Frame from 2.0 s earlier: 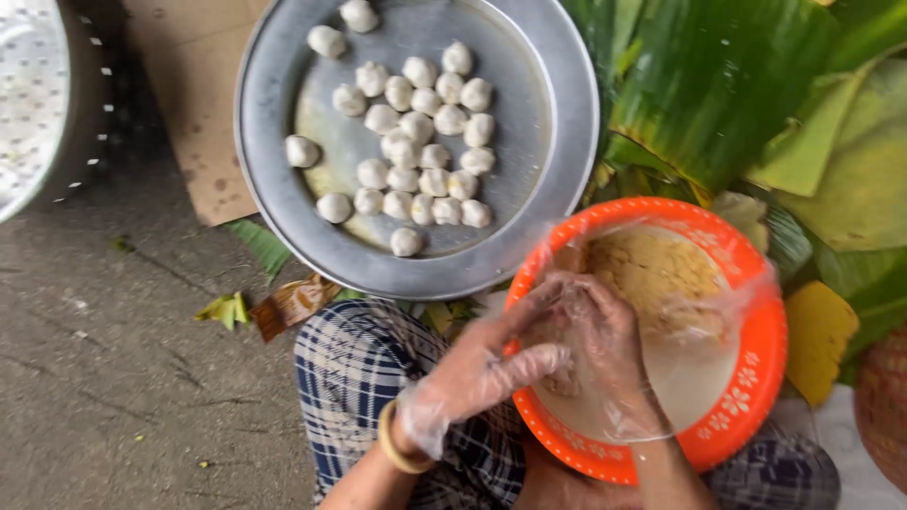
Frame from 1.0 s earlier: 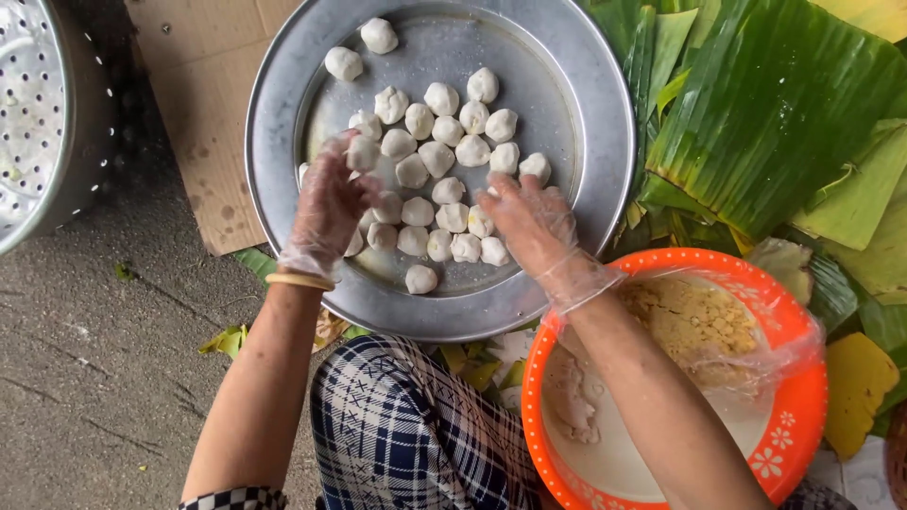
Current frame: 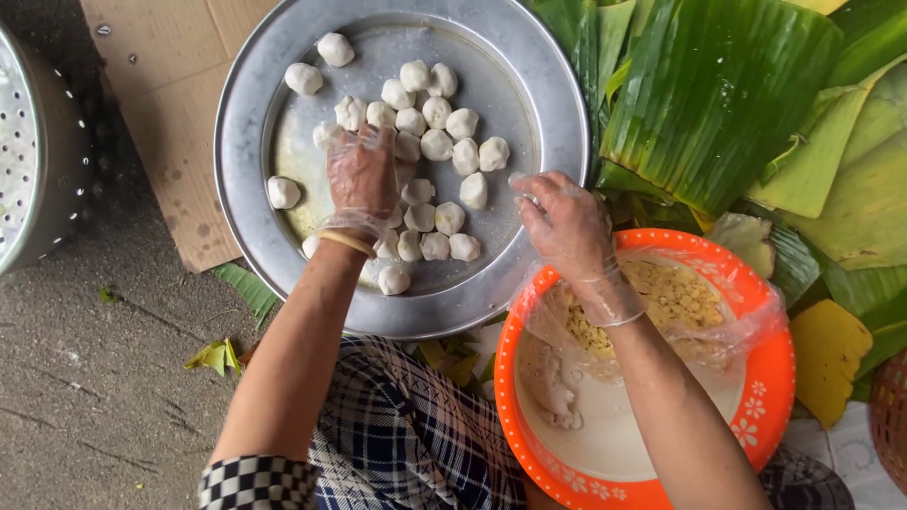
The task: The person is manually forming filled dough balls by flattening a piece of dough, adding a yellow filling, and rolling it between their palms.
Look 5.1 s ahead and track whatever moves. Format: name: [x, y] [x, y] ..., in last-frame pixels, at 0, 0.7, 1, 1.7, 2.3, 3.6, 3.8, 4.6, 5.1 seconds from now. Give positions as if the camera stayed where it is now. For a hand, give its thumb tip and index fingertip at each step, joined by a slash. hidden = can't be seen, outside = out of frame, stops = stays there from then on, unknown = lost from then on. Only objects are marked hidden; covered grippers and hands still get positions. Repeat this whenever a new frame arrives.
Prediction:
white filled dough ball: hidden hidden hidden hidden [576, 440] [621, 411] [609, 406] [594, 396] [571, 365]
lump of white dough: [550, 387] [562, 391] [566, 393] [574, 429] [580, 449] [664, 494] stops
left hand: [389, 160]/[388, 145] [437, 146]/[416, 114] [453, 193]/[469, 157] [545, 389]/[553, 385] [557, 423]/[559, 395] [626, 416]/[624, 392] [626, 414]/[617, 393] [623, 410]/[618, 392] [585, 366]/[580, 343]
right hand: [521, 206]/[512, 190] [572, 426]/[562, 383] [556, 398]/[555, 380] [561, 424]/[560, 397] [589, 456]/[588, 438] [627, 430]/[632, 415] [619, 418]/[632, 399] [604, 412]/[614, 411] [616, 382]/[603, 349]

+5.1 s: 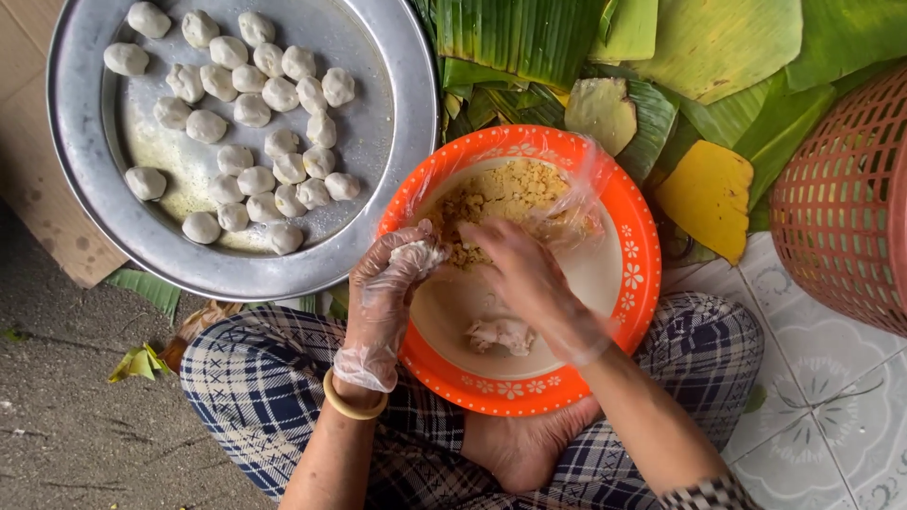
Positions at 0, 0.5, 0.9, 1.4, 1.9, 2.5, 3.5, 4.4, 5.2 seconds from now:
white filled dough ball: [415, 258] [446, 259] [455, 252] [448, 249] [449, 245] [466, 256] [469, 249] [509, 261] [499, 269]
left hand: [426, 253]/[420, 234] [454, 259]/[446, 232] [460, 254]/[453, 220] [432, 233]/[443, 213] [427, 231]/[444, 209] [433, 238]/[459, 206] [464, 239]/[463, 219] [424, 220]/[431, 191] [398, 212]/[410, 163]
right hand: [482, 262]/[465, 236] [494, 236]/[490, 221] [474, 250]/[467, 231] [471, 263]/[461, 237] [496, 243]/[490, 234] [466, 261]/[468, 233] [475, 263]/[472, 236] [518, 220]/[483, 238] [520, 215]/[480, 245]

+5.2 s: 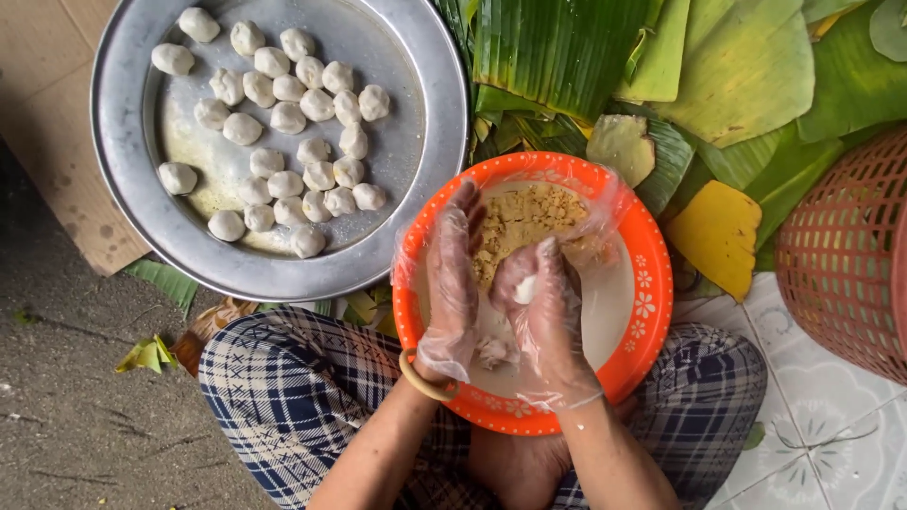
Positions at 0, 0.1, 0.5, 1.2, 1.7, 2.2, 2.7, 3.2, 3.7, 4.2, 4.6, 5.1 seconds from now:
white filled dough ball: [526, 289] [515, 269] [480, 205] [411, 77] stops
white filled dough ball: hidden hidden hidden hidden [551, 333] [547, 346] [563, 345] [496, 294] [509, 310] [511, 306] [460, 270] [506, 296]
left hand: [455, 221]/[464, 178] [486, 230]/[474, 185] [528, 248]/[505, 176] [421, 223]/[438, 220] [563, 369]/[561, 317] [556, 354]/[565, 336] [586, 371]/[572, 323] [502, 299]/[501, 271] [508, 309]/[511, 287] [511, 310]/[516, 293] [467, 264]/[465, 250] [504, 289]/[510, 269]
right hand: [562, 238]/[519, 262] [500, 265]/[485, 228] [521, 268]/[498, 250] [479, 342]/[480, 324] [552, 351]/[560, 306] [596, 354]/[592, 333] [572, 365]/[564, 339] [507, 333]/[510, 319] [529, 334]/[533, 318] [520, 307]/[527, 301] [529, 365]/[530, 352] [530, 350]/[527, 336]

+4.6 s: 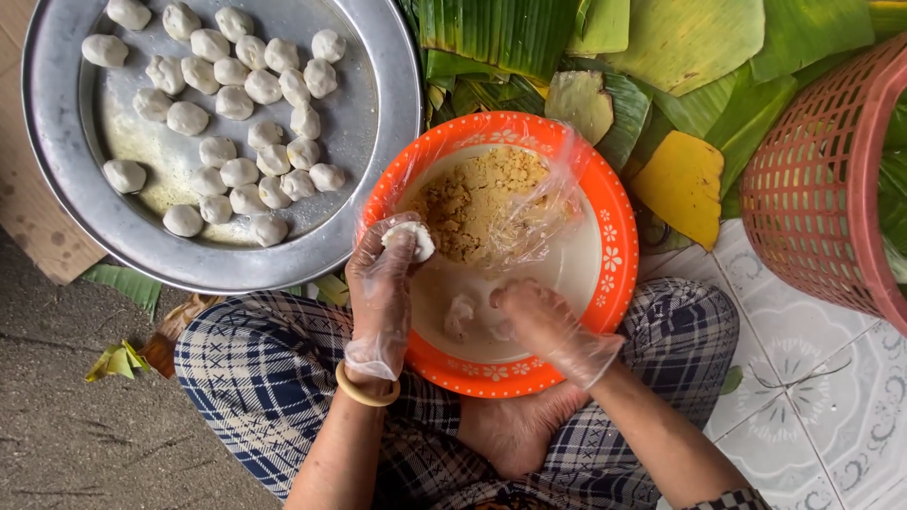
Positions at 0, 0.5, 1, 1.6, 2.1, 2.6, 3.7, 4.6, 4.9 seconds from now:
white filled dough ball: [408, 239] [458, 261] [444, 257] [392, 238] [457, 228] [458, 222] [472, 226] [456, 242] [452, 245]
left hand: [413, 233]/[412, 219] [454, 253]/[461, 233] [452, 255]/[445, 229] [397, 235]/[388, 210] [433, 208]/[453, 195] [455, 216]/[460, 192] [456, 219]/[473, 191] [446, 224]/[463, 213] [454, 238]/[456, 220]
right hand: [496, 327]/[497, 315] [491, 311]/[486, 298] [516, 306]/[509, 292] [450, 196]/[465, 190] [478, 232]/[473, 207] [468, 233]/[473, 208] [472, 243]/[475, 216] [485, 247]/[484, 233] [472, 260]/[467, 250]

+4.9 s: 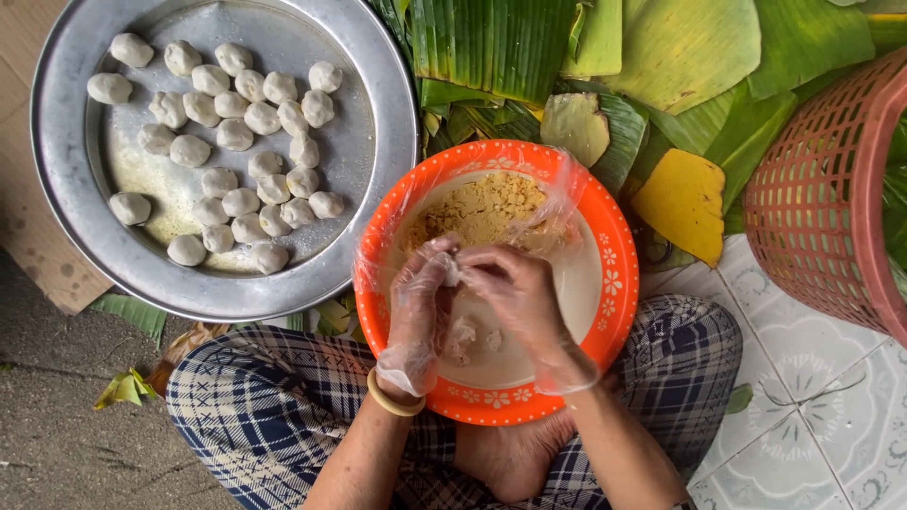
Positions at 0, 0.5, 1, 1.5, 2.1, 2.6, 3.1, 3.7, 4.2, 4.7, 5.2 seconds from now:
white filled dough ball: [446, 266] [515, 259] hidden hidden [341, 113] stops
white dough piece: hidden hidden hidden hidden hidden [457, 345] [531, 300] [495, 304] [478, 305] [439, 298] [376, 268]
left hand: [446, 261]/[449, 243] [418, 272]/[443, 243] [487, 268]/[459, 192] [333, 146]/[335, 96] [318, 147]/[324, 137] [383, 211]/[391, 201] [492, 332]/[492, 319] [500, 314]/[493, 287] [498, 321]/[491, 289] [450, 293]/[455, 275] [382, 262]/[387, 239]
right hand: [465, 283]/[460, 273] [529, 227]/[506, 240] [490, 253]/[457, 239] [512, 262]/[494, 246] [461, 344]/[457, 337] [469, 345]/[459, 332] [535, 316]/[531, 283] [513, 302]/[510, 289] [496, 303]/[491, 291] [493, 311]/[489, 302] [430, 210]/[445, 209]

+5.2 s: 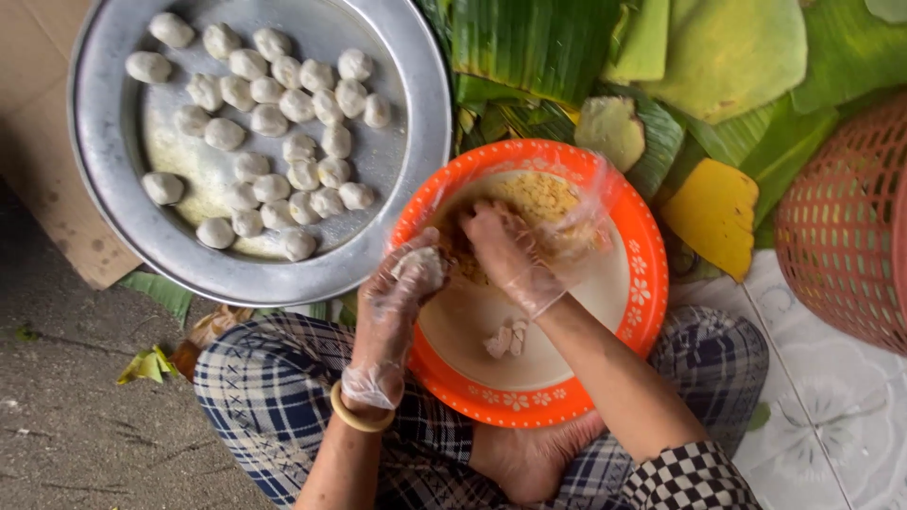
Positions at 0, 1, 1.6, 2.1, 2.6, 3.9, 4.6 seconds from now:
white dough piece: [418, 266] [170, 108] [481, 246] [456, 233] [460, 226] [484, 235] [505, 233]
left hand: [426, 261]/[430, 239] [164, 107]/[147, 82] [466, 235]/[481, 210] [458, 231]/[457, 196] [439, 217]/[449, 187] [481, 224]/[493, 205] [471, 226]/[496, 197]
right hand: [467, 213]/[480, 212] [508, 251]/[499, 222] [491, 257]/[482, 237] [518, 249]/[521, 231] [504, 247]/[503, 248] [491, 246]/[494, 222] [511, 232]/[510, 218]

